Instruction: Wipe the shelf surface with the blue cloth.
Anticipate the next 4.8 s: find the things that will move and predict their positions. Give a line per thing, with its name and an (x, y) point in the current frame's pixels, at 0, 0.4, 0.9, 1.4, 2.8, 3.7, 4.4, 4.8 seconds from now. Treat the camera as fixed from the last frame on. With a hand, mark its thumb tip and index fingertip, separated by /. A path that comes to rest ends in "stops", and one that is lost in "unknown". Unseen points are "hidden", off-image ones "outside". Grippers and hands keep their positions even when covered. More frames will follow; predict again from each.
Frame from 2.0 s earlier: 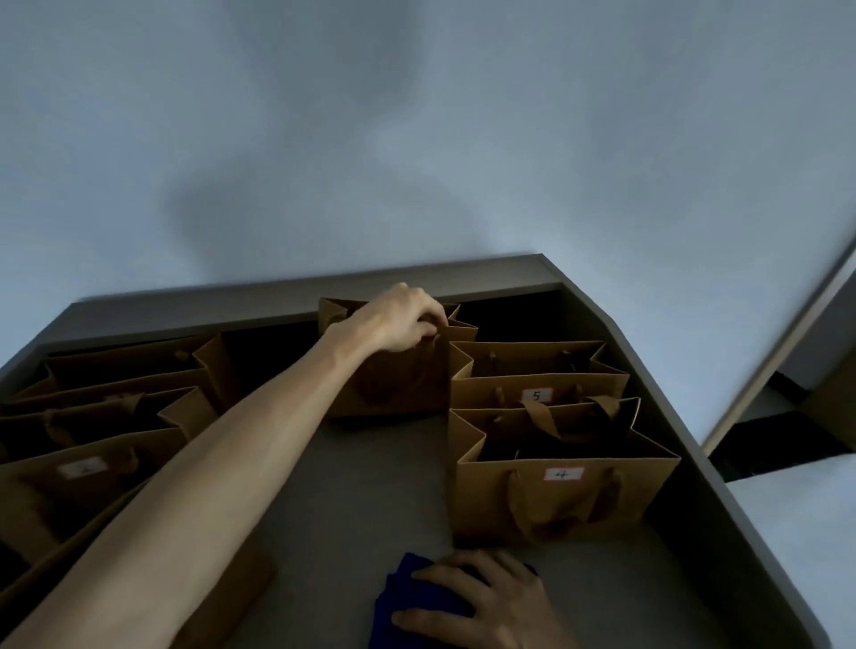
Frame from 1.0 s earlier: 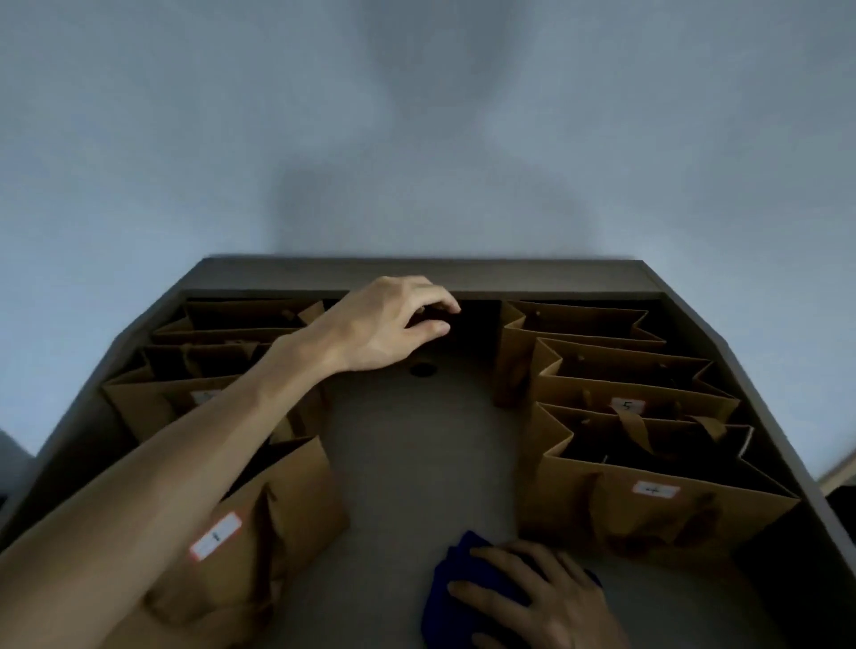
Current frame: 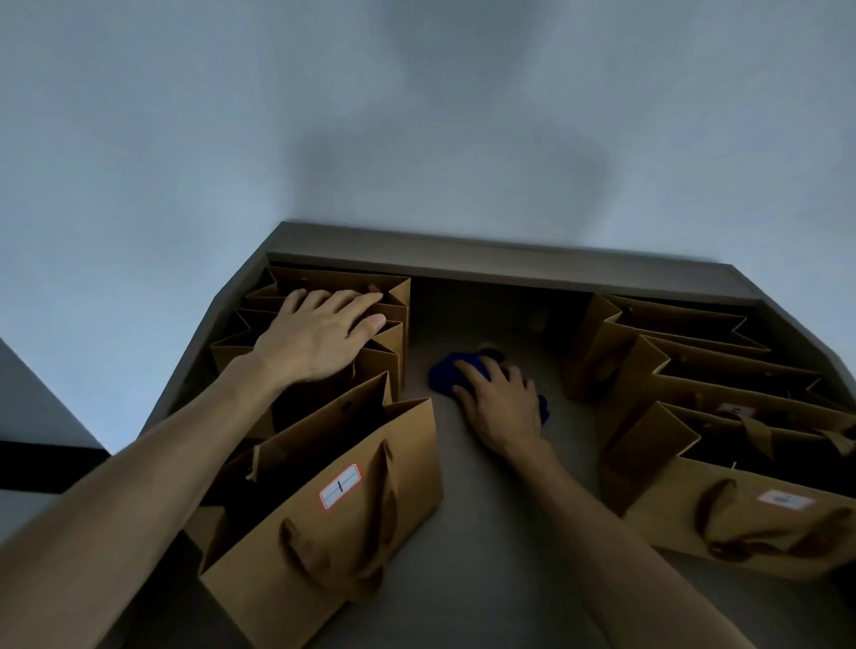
blue cloth: (475, 381) (484, 454) (484, 351) (500, 396) (492, 566) (499, 563) (499, 554) (384, 578)
brown paper bag labeled 1: (325, 508) (325, 508) (325, 508) (325, 508) (316, 445) (364, 416) (534, 436) (546, 438)
brown paper bag labeled 2: (321, 368) (321, 368) (321, 368) (321, 368) (321, 368) (370, 331) (529, 342) (529, 341)
brown paper bag labeled 3: (341, 294) (341, 294) (341, 294) (341, 294) (341, 294) (372, 289) (528, 298) (532, 305)
left hand: (376, 313)/(378, 288) (374, 314)/(378, 288) (374, 314)/(378, 289) (374, 315)/(375, 292) (342, 374)/(377, 356) (428, 356)/(431, 346) (592, 373)/(588, 332) (431, 412)/(443, 397)
right hand: (456, 387)/(461, 361) (462, 479)/(459, 434) (458, 345)/(459, 321) (494, 409)/(496, 378) (492, 598)/(465, 546) (498, 572)/(472, 514) (488, 598)/(463, 531) (392, 597)/(369, 525)

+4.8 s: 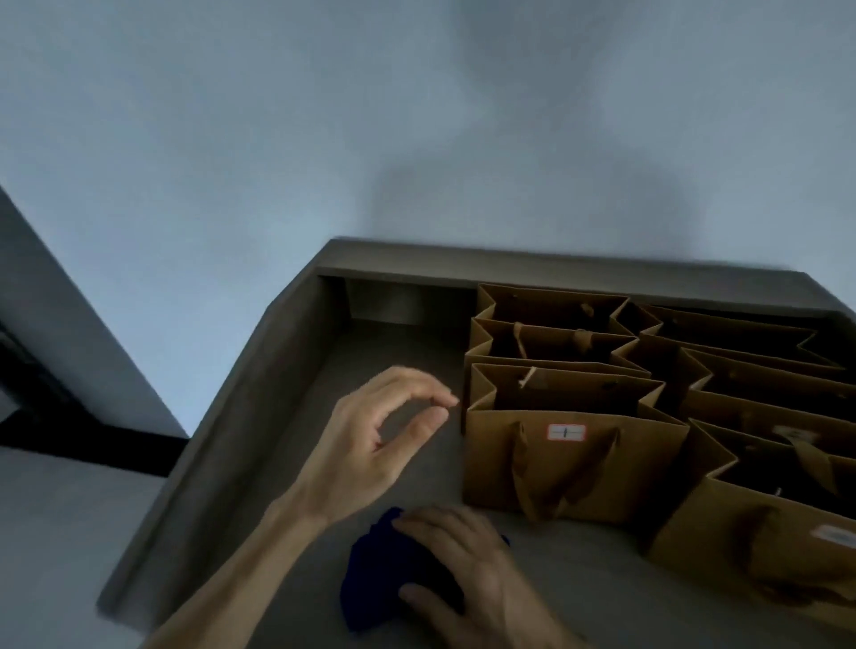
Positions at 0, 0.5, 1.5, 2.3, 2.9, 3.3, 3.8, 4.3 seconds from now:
blue cloth: (395, 569) (416, 582) (363, 536) (414, 349) (337, 475) (348, 491) (394, 425) (413, 585)
left hand: (440, 414)/(453, 400) (469, 641)/(483, 565) (402, 560)/(403, 503) (444, 350)/(440, 325) (346, 497)/(352, 456) (370, 507)/(376, 463) (418, 442)/(417, 400) (447, 623)/(458, 557)
right hand: (399, 587)/(385, 518) (521, 553)/(515, 542) (487, 593)/(475, 563) (485, 589)/(478, 563) (485, 590)/(479, 563) (483, 587)/(477, 562) (485, 589)/(478, 562) (521, 561)/(510, 545)

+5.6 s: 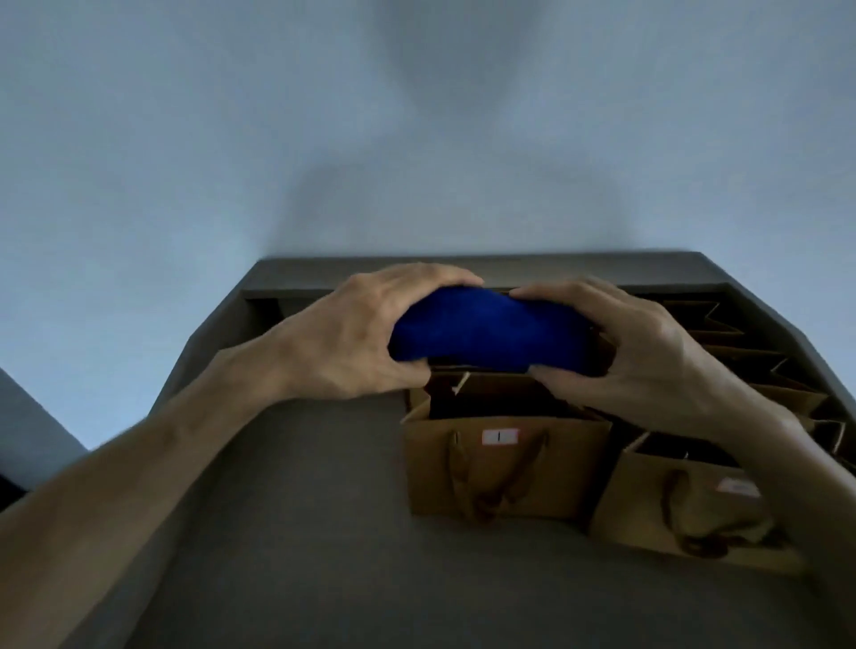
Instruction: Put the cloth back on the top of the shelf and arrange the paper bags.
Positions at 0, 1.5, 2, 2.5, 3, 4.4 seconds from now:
blue cloth: (492, 332) (470, 259) stops
brown paper bag labeled 1: (502, 452) (499, 453) (498, 443) (482, 495) (483, 486) (485, 495)
brown paper bag labeled 2: (491, 351) (491, 351) (491, 351) (494, 372) (490, 381) (478, 390)
brown paper bag labeled 3: (492, 314) (492, 314) (492, 314) (492, 314) (492, 314) (485, 337)
left hand: (434, 370)/(479, 278) (436, 359)/(452, 351) (433, 366)/(455, 359) (454, 373)/(463, 357) (448, 379)/(461, 373) (459, 335)/(463, 337)
right hand: (537, 369)/(519, 293) (517, 408)/(508, 396) (511, 396)/(505, 394) (496, 485)/(494, 482) (501, 472)/(494, 463) (514, 406)/(497, 393)

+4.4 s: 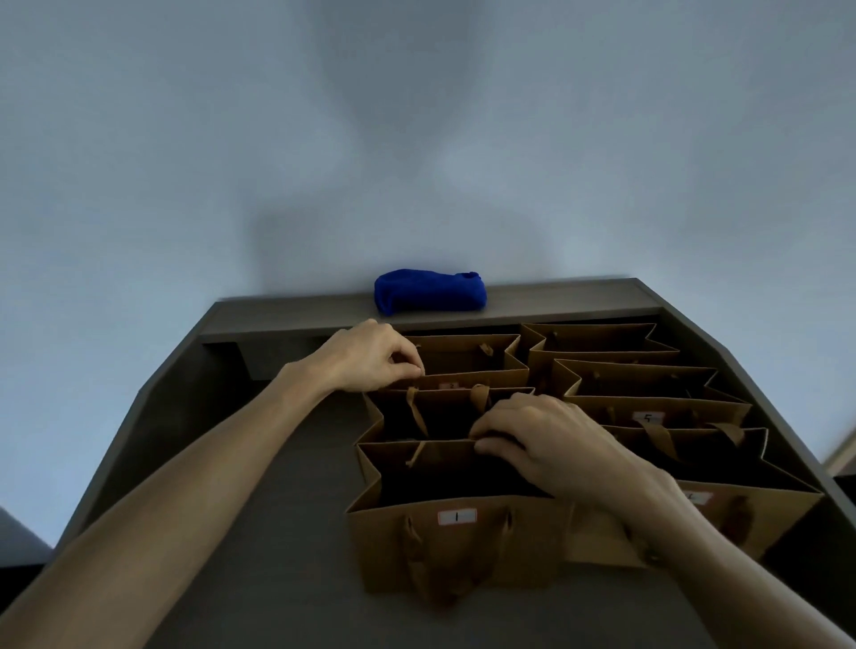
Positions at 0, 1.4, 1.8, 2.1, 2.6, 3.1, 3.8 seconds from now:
brown paper bag labeled 1: (457, 525) (230, 534) (256, 504) stops
brown paper bag labeled 2: (445, 418) (259, 419) stops
brown paper bag labeled 3: (448, 365) (284, 366) (276, 364) stops
brown paper bag labeled 4: (695, 498) (695, 498) (695, 498) (671, 511) (670, 504) (679, 534) (683, 529)
left hand: (422, 368)/(426, 368) (240, 394)/(252, 379) (440, 412)/(458, 399) (582, 430)/(593, 418) (608, 392)/(613, 384) (630, 409)/(630, 402) (615, 383)/(614, 379)
right hand: (478, 435)/(461, 423) (275, 430)/(264, 420) (580, 453)/(564, 436) (706, 485)/(691, 481) (693, 463)/(679, 461) (729, 523)/(705, 513) (724, 513)/(701, 504)

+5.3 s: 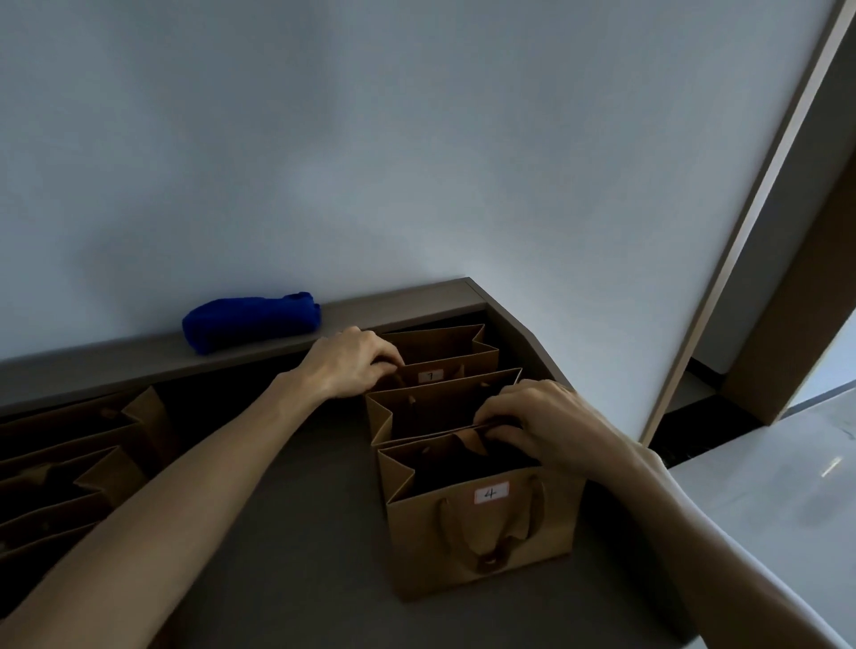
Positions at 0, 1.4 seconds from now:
brown paper bag labeled 4: (481, 511) (322, 527)
brown paper bag labeled 5: (448, 408) (304, 420)
brown paper bag labeled 6: (431, 359) (295, 374)
left hand: (396, 364)/(407, 357) (249, 399)/(257, 391)
right hand: (486, 429)/(471, 421) (319, 437)/(301, 434)

